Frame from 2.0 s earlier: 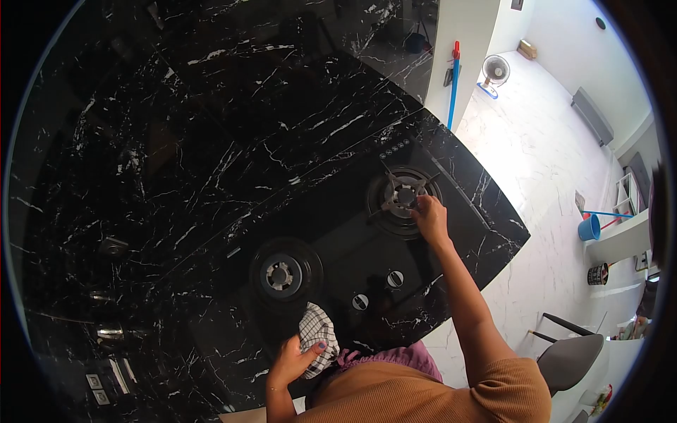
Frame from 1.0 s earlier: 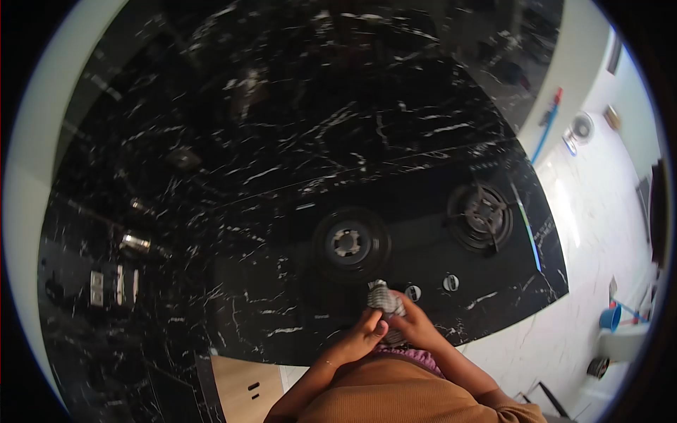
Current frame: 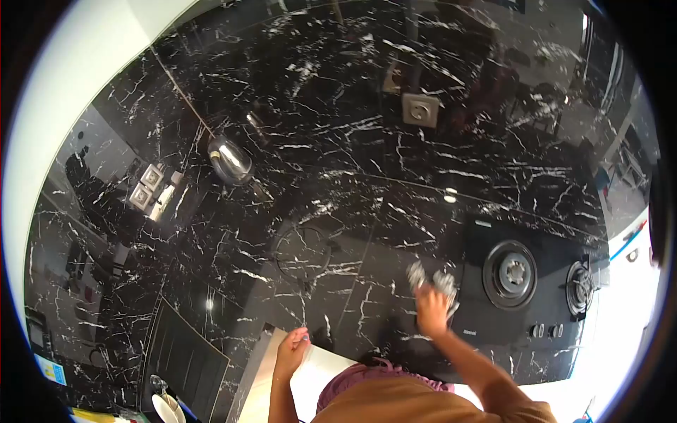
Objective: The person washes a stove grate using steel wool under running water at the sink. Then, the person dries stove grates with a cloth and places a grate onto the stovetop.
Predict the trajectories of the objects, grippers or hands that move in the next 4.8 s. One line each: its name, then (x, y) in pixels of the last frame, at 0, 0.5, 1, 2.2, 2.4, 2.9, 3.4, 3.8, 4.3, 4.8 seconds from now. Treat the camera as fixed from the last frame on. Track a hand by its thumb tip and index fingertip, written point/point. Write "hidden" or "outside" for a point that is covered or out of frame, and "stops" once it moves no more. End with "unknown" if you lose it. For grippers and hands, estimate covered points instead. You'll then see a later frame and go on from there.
checkered dish cloth: (434, 287) (415, 297) (391, 274) (534, 313) (586, 300) (538, 331) (521, 342) (553, 309) (549, 323) (538, 300)
black ring stove grate: (303, 252) (298, 250) (336, 279) (544, 345) (565, 337) (571, 314) (564, 323) (570, 317) (569, 321) (548, 304)
left hand: (306, 333)/(304, 325) (302, 274)/(300, 277) (323, 318)/(317, 319) (525, 353)/(515, 354) (536, 345)/(523, 347) (549, 340)/(527, 330) (510, 333)/(501, 328) (512, 313)/(511, 276) (549, 313)/(545, 303) (527, 307)/(522, 290)
right hand: (422, 305)/(420, 288) (414, 311)/(419, 292) (403, 259)/(396, 262) (557, 295)/(542, 293) (594, 288)/(585, 284) (557, 344)/(547, 333) (557, 326)/(561, 298) (568, 310)/(568, 295) (566, 308)/(566, 294) (569, 289)/(560, 289)

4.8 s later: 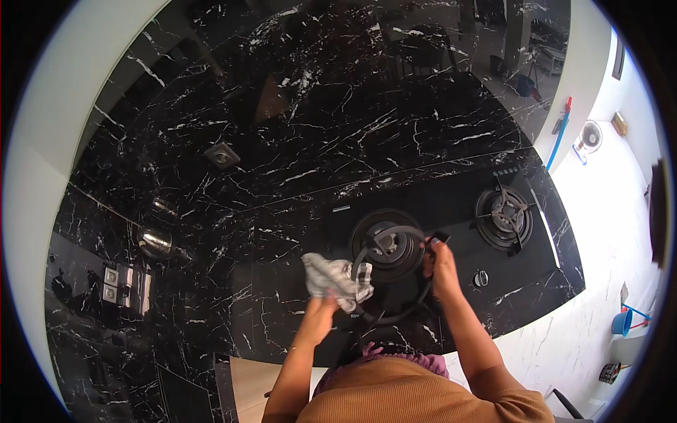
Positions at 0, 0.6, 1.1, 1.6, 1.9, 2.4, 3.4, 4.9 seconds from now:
checkered dish cloth: (337, 281) (314, 261) (347, 248) (339, 274) (360, 315) (359, 313) (336, 293) (363, 326)
black ring stove grate: (392, 273) (385, 304) (380, 309) (389, 293) (397, 277) (354, 290) (286, 265) (354, 287)
left hand: (329, 290)/(333, 272) (300, 258)/(323, 257) (333, 249)/(339, 241) (335, 282)/(328, 263) (330, 298)/(332, 284) (300, 276)/(317, 278) (269, 310)/(261, 302) (279, 317)/(300, 305)
right hand: (435, 242)/(422, 247) (392, 276)/(387, 294) (377, 289)/(376, 309) (366, 297)/(365, 317) (403, 259)/(398, 279) (374, 262)/(382, 268) (348, 301)/(341, 283) (351, 330)/(338, 325)

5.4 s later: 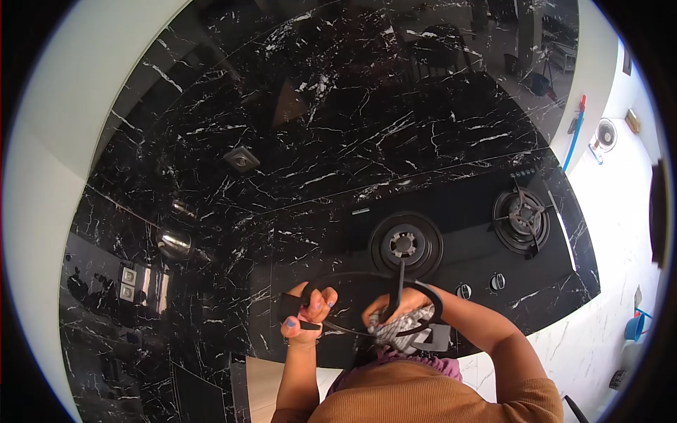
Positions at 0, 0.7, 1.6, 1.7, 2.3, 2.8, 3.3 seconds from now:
checkered dish cloth: (402, 329) (400, 328) (413, 315) stops
black ring stove grate: (370, 305) (368, 311) (387, 309) (387, 307) (385, 311) (350, 310) (315, 318)
left hand: (292, 321)/(316, 308) (284, 318)/(312, 307) (313, 320)/(328, 305) (315, 320)/(330, 305) (306, 321)/(330, 303) (290, 256)/(320, 264) (302, 246)/(322, 271)
right hand: (378, 330)/(370, 331) (370, 331)/(371, 329) (361, 330)/(351, 340) (362, 330)/(351, 340) (370, 332)/(343, 335) (353, 324)/(337, 314) (353, 316)/(341, 317)

